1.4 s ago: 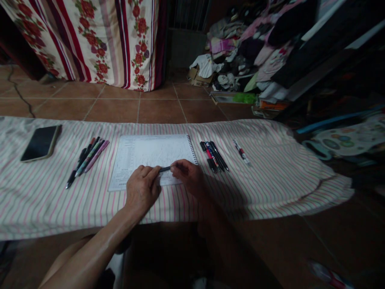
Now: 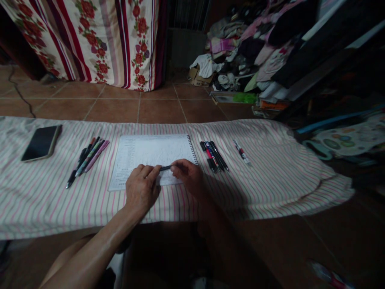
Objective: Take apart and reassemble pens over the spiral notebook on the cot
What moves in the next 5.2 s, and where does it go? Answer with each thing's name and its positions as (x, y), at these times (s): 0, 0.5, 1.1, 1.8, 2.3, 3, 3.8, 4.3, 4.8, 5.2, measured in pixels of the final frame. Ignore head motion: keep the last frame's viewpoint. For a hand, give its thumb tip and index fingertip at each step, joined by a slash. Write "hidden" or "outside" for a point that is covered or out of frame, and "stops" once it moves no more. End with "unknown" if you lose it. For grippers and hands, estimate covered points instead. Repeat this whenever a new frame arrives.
purple and black pen: (160, 169) (161, 168) (167, 168) (202, 144) (199, 170) (186, 179) (181, 176) stops
left hand: (155, 179)/(161, 167) (156, 178)/(162, 166) (164, 176)/(170, 161) (179, 199)/(186, 191) (175, 211)/(179, 195) (172, 221)/(179, 200) (172, 221)/(178, 200) (170, 221)/(178, 201) stops
right hand: (172, 167)/(171, 168) (173, 166)/(172, 163) (171, 171)/(167, 165) (192, 153)/(185, 154) (179, 171)/(179, 171) (167, 182)/(166, 181) (165, 181)/(165, 183) stops

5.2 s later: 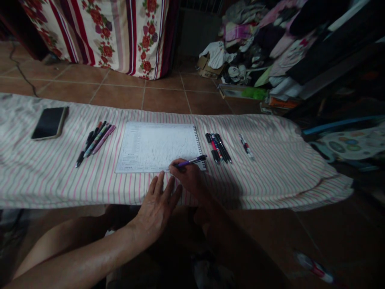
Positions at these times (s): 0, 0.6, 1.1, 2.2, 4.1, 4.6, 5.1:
purple and black pen: (188, 163) (185, 164) (191, 160) (221, 267) hidden hidden (293, 238)
left hand: (171, 202)/(181, 186) (171, 202)/(182, 186) (171, 202)/(181, 186) outside unknown
right hand: (170, 167)/(170, 168) (169, 167)/(168, 168) (172, 166)/(171, 168) (192, 273)/(182, 228) unknown

